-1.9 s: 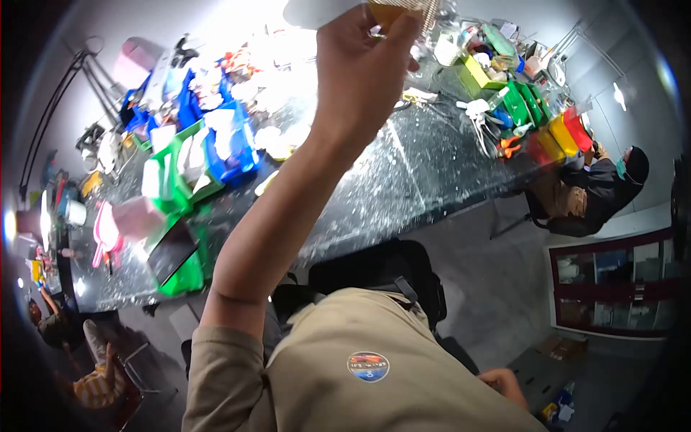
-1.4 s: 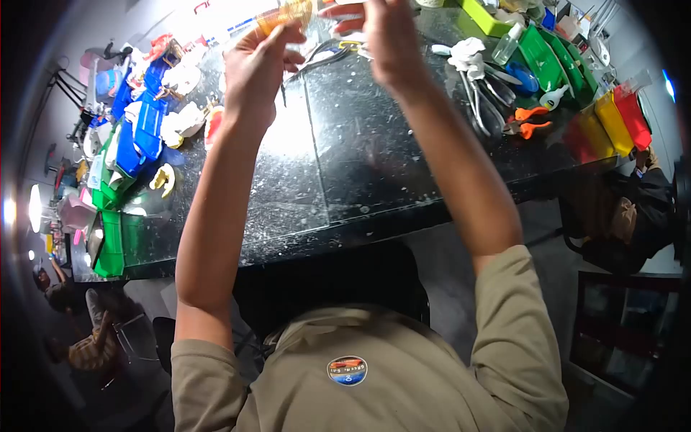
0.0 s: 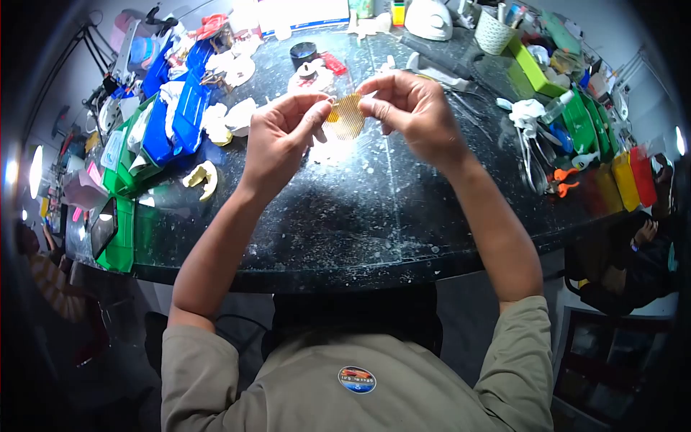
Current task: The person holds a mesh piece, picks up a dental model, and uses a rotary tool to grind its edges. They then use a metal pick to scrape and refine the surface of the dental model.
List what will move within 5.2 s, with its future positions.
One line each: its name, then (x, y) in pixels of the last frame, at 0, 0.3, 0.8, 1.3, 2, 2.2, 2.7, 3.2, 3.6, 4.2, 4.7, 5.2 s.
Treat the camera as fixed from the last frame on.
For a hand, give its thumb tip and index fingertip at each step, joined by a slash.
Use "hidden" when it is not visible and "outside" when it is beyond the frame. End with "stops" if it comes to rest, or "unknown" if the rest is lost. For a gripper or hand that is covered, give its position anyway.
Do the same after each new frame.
gold mesh piece: (344, 117) (323, 143) (324, 139) (339, 155) (354, 130) (347, 143) (378, 107) (345, 40) stops
pink denture on plaster model: (286, 133) (286, 133) (286, 133) (286, 133) (286, 133) (286, 133) (288, 144) (290, 151) stops
left hand: (324, 107)/(333, 102) (282, 126)/(296, 134) (275, 119)/(314, 132) (318, 159)/(309, 120) (241, 113)/(239, 100) (285, 146)/(267, 111) (308, 165)/(273, 122) (311, 173)/(273, 126) (314, 172)/(275, 114) (297, 156)/(282, 128) (267, 142)/(251, 117) (287, 144)/(268, 113)
right hand: (362, 104)/(359, 96) (336, 129)/(337, 130) (343, 135)/(338, 127) (353, 113)/(342, 105) (367, 117)/(364, 109) (353, 128)/(352, 120) (389, 98)/(386, 87) (356, 39)/(358, 26) (462, 80)/(458, 73) (441, 87)/(438, 83) (522, 117)/(526, 110) (475, 63)/(474, 49)

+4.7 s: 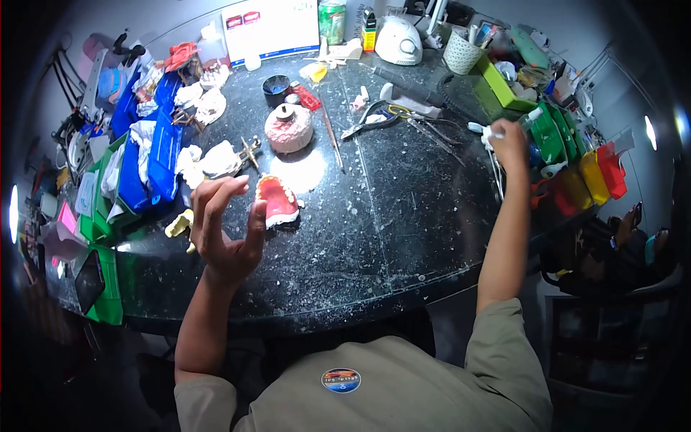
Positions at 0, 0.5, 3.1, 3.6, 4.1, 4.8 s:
black rotary handpiece: (404, 84) (404, 84) hidden (508, 96) (469, 75) (497, 97)
small metal bur: hidden hidden hidden hidden (488, 69) (419, 129)
left hand: (259, 201)/(241, 178) (279, 202)/(258, 173) unknown
right hand: (492, 138)/(496, 130) (450, 93)/(449, 79) unknown

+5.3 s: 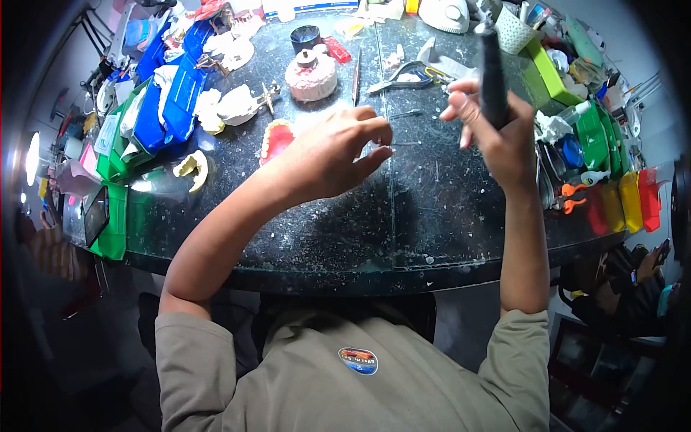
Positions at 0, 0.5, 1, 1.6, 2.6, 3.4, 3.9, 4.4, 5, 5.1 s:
pink denture on plaster model: (278, 140) (278, 140) (278, 140) (278, 140) (278, 140) (278, 140) (278, 140) (278, 140) (290, 145) (299, 139)
black rotary handpiece: (492, 81) (484, 104) (480, 96) (431, 107) (461, 118) (465, 82) (453, 83) (441, 95) (388, 81) (393, 90)
cutting disc on mandrel: (387, 146) (421, 128) (423, 109) (349, 43) (452, 58) (448, 36) (428, 33) (411, 50) (348, 43) (357, 57)
left hand: (384, 156)/(381, 146) (422, 144)/(423, 117) (425, 124)/(433, 95) (328, 46)/(338, 20) (460, 156)/(468, 109) outside/(428, 369) outside outside (280, 173)/(287, 115) (290, 174)/(298, 112)
right hand: (451, 99)/(450, 95) (430, 131)/(433, 133) (432, 128)/(429, 127) (421, 127)/(437, 127) (429, 177)/(425, 143) (440, 98)/(452, 106) (432, 104)/(445, 107) (424, 106)/(442, 106) (368, 91)/(378, 77) (372, 97)/(382, 81)

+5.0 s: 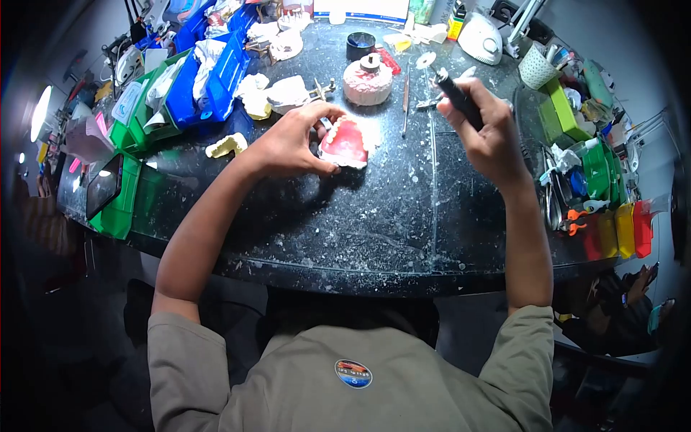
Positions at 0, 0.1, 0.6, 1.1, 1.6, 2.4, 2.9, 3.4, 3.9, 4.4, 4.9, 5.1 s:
pink denture on plaster model: (344, 144) (357, 139) (368, 137) (370, 142) (366, 140) stops
black rotary handpiece: (460, 103) (461, 111) (454, 132) (437, 149) (444, 145) (450, 145) (450, 145) (450, 145) (450, 144) (451, 145) (452, 144) (477, 116)
cutting disc on mandrel: (426, 60) (431, 74) (422, 106) (400, 137) (412, 130) (420, 130) (422, 130) (422, 130) (422, 130) (424, 130) (424, 129) hidden
left hand: (333, 170)/(345, 114) (348, 171)/(359, 113) (364, 174)/(363, 115) (368, 179)/(368, 114) (367, 172)/(370, 122) (366, 175)/(368, 121) (365, 171)/(366, 121) (365, 171)/(364, 119) (366, 169)/(365, 117) (365, 171)/(365, 117) stops
right hand: (442, 107)/(450, 96) (443, 113)/(452, 101) (434, 131)/(440, 116) (405, 171)/(430, 145) (415, 151)/(437, 140) (428, 141)/(445, 142) (431, 141)/(446, 140) (432, 141)/(447, 140) (432, 142)/(446, 138) (433, 142)/(446, 139) (431, 144)/(447, 137) (465, 108)/(470, 103)

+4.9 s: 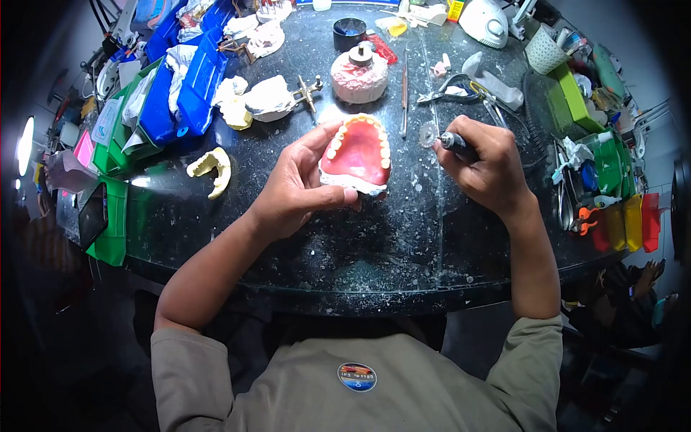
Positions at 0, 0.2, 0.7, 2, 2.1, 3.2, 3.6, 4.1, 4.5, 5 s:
pink denture on plaster model: (355, 154) (357, 154) (354, 152) (356, 171) (358, 173) (363, 178) (368, 181) (378, 193) (359, 176) (360, 178)
black rotary handpiece: (460, 148) (490, 115) hidden (480, 55) stops
flat-handled metal pick: hidden hidden hidden (474, 195) (469, 196) (432, 215) (437, 218) (499, 177) (448, 212) (444, 214)
left hand: (356, 195)/(358, 124) (353, 195)/(357, 126) (330, 185)/(357, 132) (305, 179)/(374, 151) (306, 181)/(374, 152) (332, 197)/(375, 147) (351, 206)/(374, 142) (367, 221)/(381, 152) (307, 179)/(374, 152) (315, 183)/(376, 153)
right hand: (437, 151)/(455, 144) (476, 109)/(481, 101) (480, 51)/(480, 37) (445, 190)/(440, 165) (436, 196)/(438, 170) (408, 205)/(404, 187) (412, 206)/(409, 183) (470, 170)/(471, 146) (420, 202)/(424, 182) (416, 202)/(415, 184)

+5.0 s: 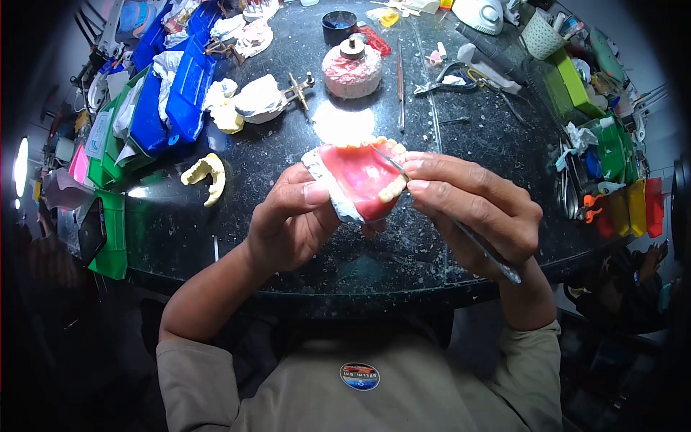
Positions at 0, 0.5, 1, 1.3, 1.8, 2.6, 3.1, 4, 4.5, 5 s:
pink denture on plaster model: (357, 179) (365, 182) (366, 192) (354, 183) (360, 183) (371, 195) (370, 193) (373, 194) stops
flat-handled metal pick: (448, 214) (444, 220) (525, 172) (523, 174) (479, 195) (483, 195) (494, 180) (477, 218) (473, 223) (468, 226)
left hand: (309, 189)/(373, 151) (341, 209)/(372, 151) (320, 201)/(376, 161) (294, 173)/(370, 160) (302, 159)/(369, 161) (327, 189)/(375, 182) (318, 171)/(382, 185) (328, 170)/(386, 184) (348, 189)/(386, 190) (342, 179)/(384, 198)
right hand: (418, 202)/(416, 184) (419, 201)/(417, 185) (497, 141)/(495, 110) (482, 144)/(473, 110) (427, 187)/(421, 167) (430, 193)/(419, 180) (443, 163)/(431, 147) (417, 200)/(412, 183) (418, 201)/(408, 187) (419, 205)/(408, 190)

